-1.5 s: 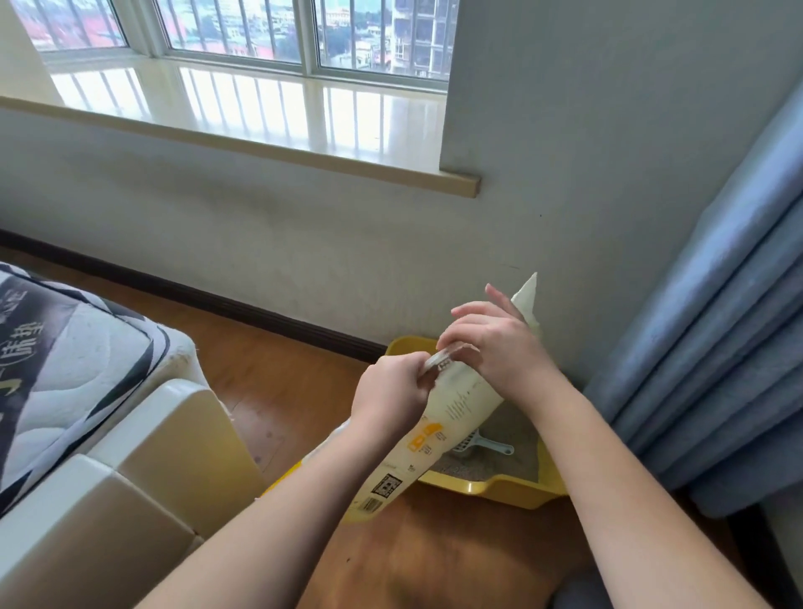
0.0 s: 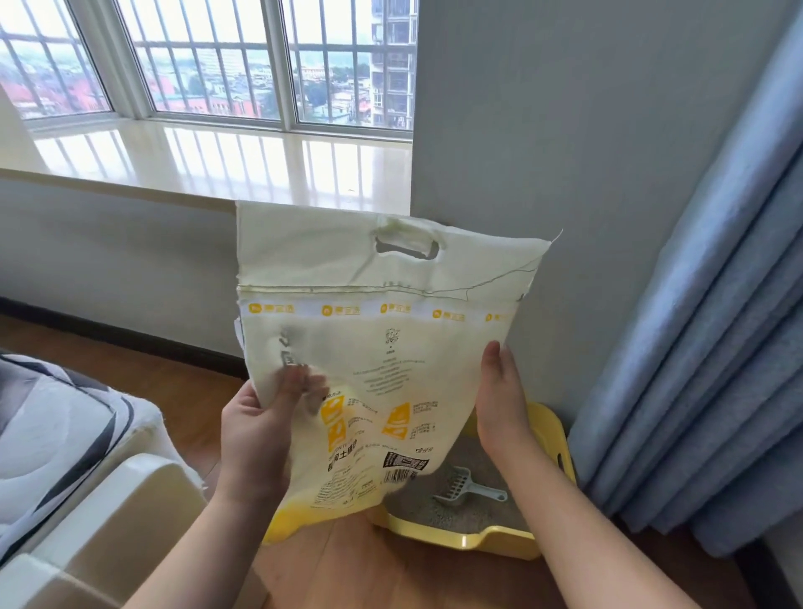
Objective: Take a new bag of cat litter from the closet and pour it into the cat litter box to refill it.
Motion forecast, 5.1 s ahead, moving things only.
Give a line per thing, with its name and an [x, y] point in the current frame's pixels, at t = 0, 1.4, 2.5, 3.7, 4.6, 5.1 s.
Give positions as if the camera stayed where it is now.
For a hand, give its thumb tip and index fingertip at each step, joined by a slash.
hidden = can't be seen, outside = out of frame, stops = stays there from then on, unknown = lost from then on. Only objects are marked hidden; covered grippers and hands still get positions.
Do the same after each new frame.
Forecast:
cream and yellow cat litter bag: [374, 370] [175, 80] hidden hidden hidden hidden
left hand: [300, 366]/[311, 377] outside unknown
right hand: [492, 342]/[478, 331] [439, 45]/[436, 74] unknown

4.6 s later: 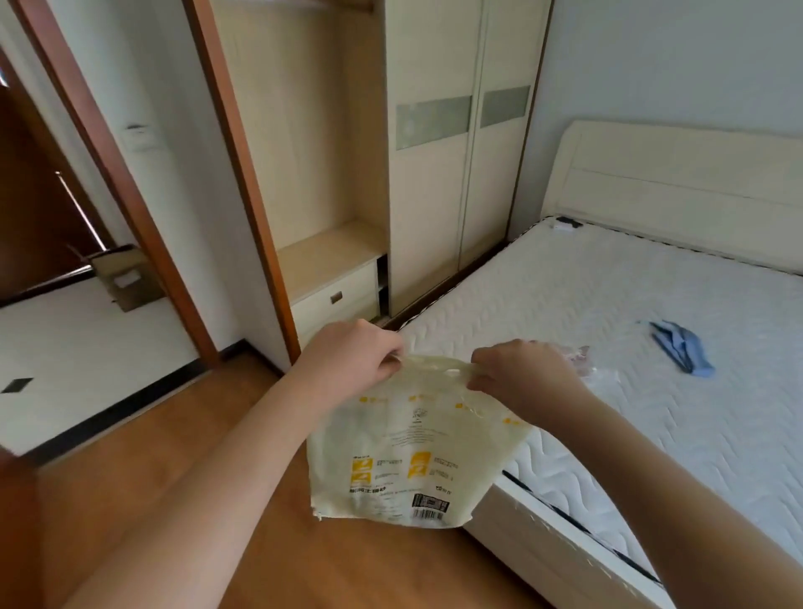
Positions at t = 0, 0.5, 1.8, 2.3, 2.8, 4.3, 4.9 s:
cream and yellow cat litter bag: [404, 442] [367, 349] [278, 218] [296, 196] [293, 186] [340, 166] [326, 169]
left hand: [400, 355]/[399, 355] [341, 315]/[340, 313] [277, 206]/[277, 207] [294, 195]/[292, 197] [302, 185]/[301, 188] [335, 164]/[335, 166] [315, 168]/[319, 168]
right hand: [465, 368]/[485, 371] [389, 310]/[398, 310] [309, 210]/[318, 206] [318, 198]/[328, 198] [324, 187]/[331, 186] [356, 167]/[360, 171] [343, 169]/[342, 172]

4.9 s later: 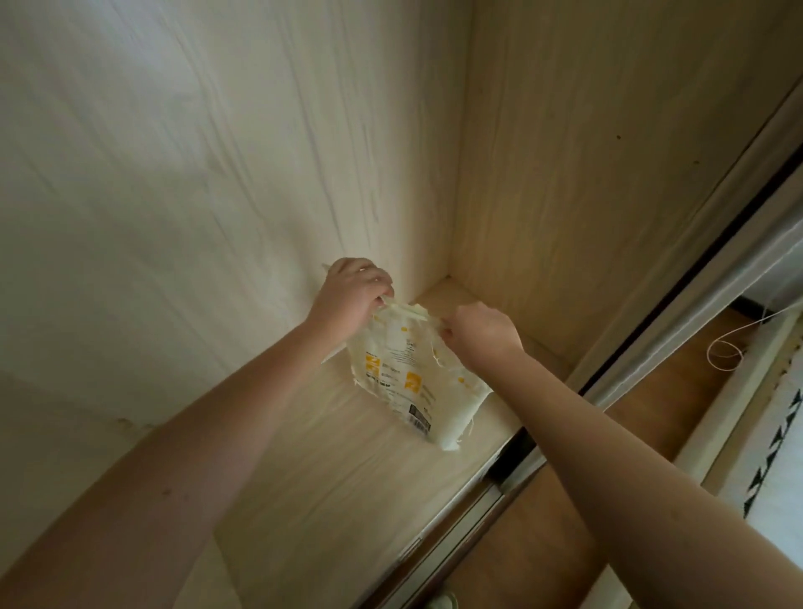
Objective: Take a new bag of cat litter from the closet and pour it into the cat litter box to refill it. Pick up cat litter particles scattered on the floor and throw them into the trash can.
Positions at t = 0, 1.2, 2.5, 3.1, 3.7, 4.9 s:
cream and yellow cat litter bag: [412, 373] [415, 387] [461, 384] hidden hidden hidden
left hand: [373, 302]/[383, 300] [403, 348]/[409, 315] [727, 519]/[714, 480] outside unknown
right hand: [464, 329]/[462, 342] [445, 361]/[454, 345] [745, 565]/[792, 544] outside unknown

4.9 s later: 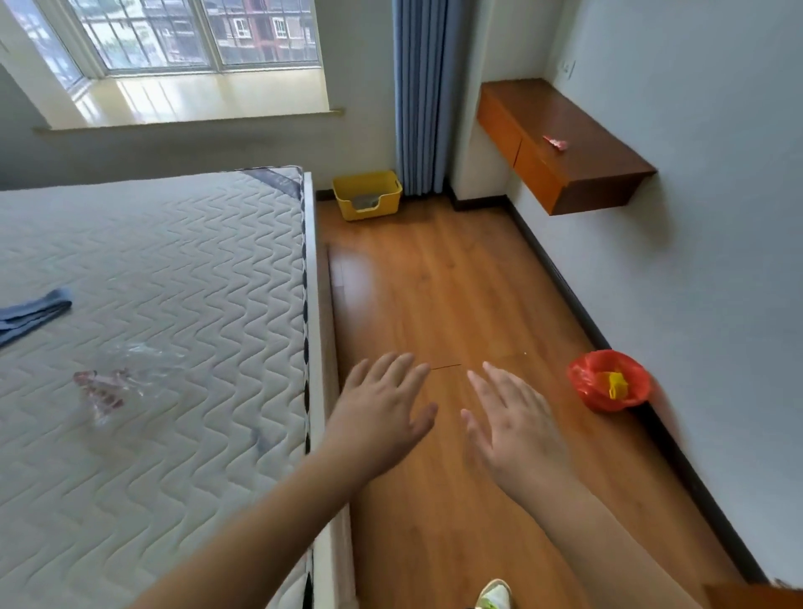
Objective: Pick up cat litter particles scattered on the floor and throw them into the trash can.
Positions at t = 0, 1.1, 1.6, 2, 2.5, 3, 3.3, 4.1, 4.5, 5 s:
left hand: [439, 400]/[428, 360] [483, 179]/[473, 169] [447, 129]/[443, 122] [459, 98]/[451, 102] [417, 77]/[411, 83] [402, 61]/[398, 62] [406, 53]/[403, 56] [399, 74]/[395, 79] [404, 97]/[400, 99] [413, 150]/[410, 149]
right hand: [465, 406]/[469, 363] [505, 175]/[501, 164] [481, 127]/[475, 130] [473, 96]/[467, 99] [438, 81]/[434, 86] [423, 66]/[422, 64] [425, 63]/[424, 63] [414, 86]/[416, 82] [416, 102]/[417, 98] [419, 158]/[421, 151]

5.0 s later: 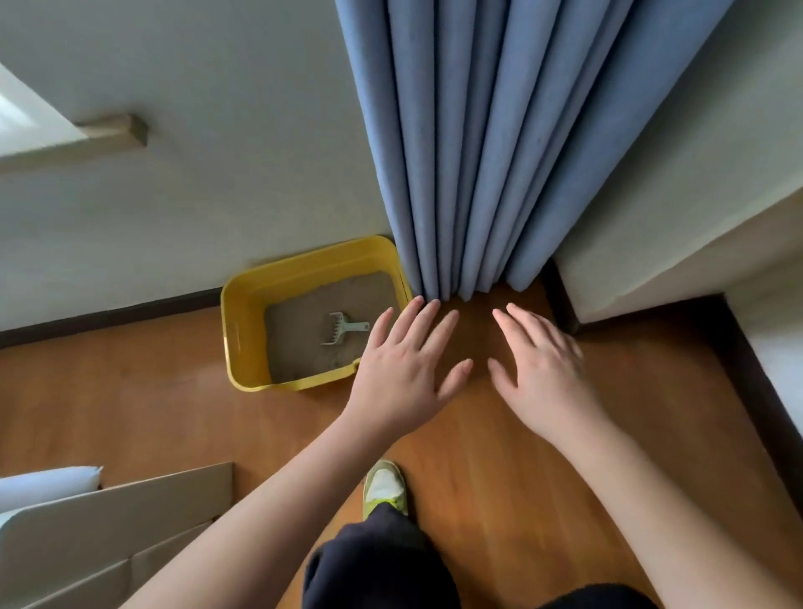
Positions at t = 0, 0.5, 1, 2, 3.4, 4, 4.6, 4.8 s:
left hand: [467, 358]/[450, 313] [450, 393]/[452, 355] [422, 424]/[417, 384] [396, 395]/[412, 397] [402, 380]/[427, 389] [415, 368]/[440, 378] [422, 378]/[441, 385] [420, 376]/[442, 383]
right hand: [490, 365]/[498, 315] [464, 362]/[462, 328] [448, 407]/[449, 379] [444, 394]/[444, 394] [473, 372]/[471, 372] [437, 375]/[434, 376] [467, 370]/[470, 362] [469, 365]/[468, 362]

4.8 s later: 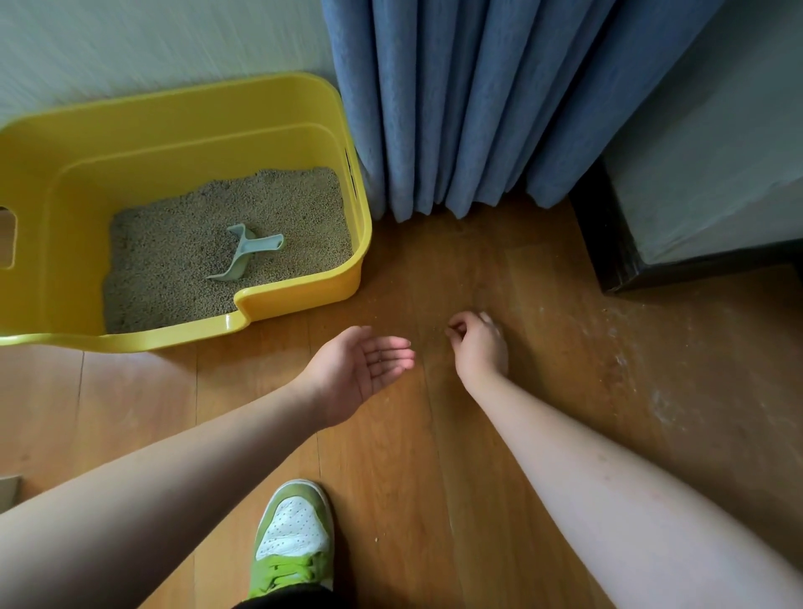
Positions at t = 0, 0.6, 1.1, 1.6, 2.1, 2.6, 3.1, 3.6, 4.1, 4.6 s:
small bunch of cat litter particles: [383, 362] [379, 352] [350, 371] [358, 376] [369, 371] [394, 427] [397, 437] [372, 394] [365, 375] [349, 377]
left hand: [371, 333]/[409, 349] [370, 329]/[400, 336] [341, 347]/[379, 355] [350, 357]/[388, 362] [363, 352]/[399, 357] [391, 402]/[424, 422] [394, 414]/[422, 431] [366, 374]/[402, 383] [353, 357]/[395, 358] [337, 359]/[378, 360]
right hand: [455, 326]/[454, 321] [395, 328]/[389, 329] [446, 332]/[449, 322] [415, 322]/[412, 321] [432, 370]/[431, 378] [442, 553]/[433, 532] [427, 451]/[429, 450] [456, 348]/[451, 338] [434, 327]/[437, 317] [446, 323]/[442, 328]

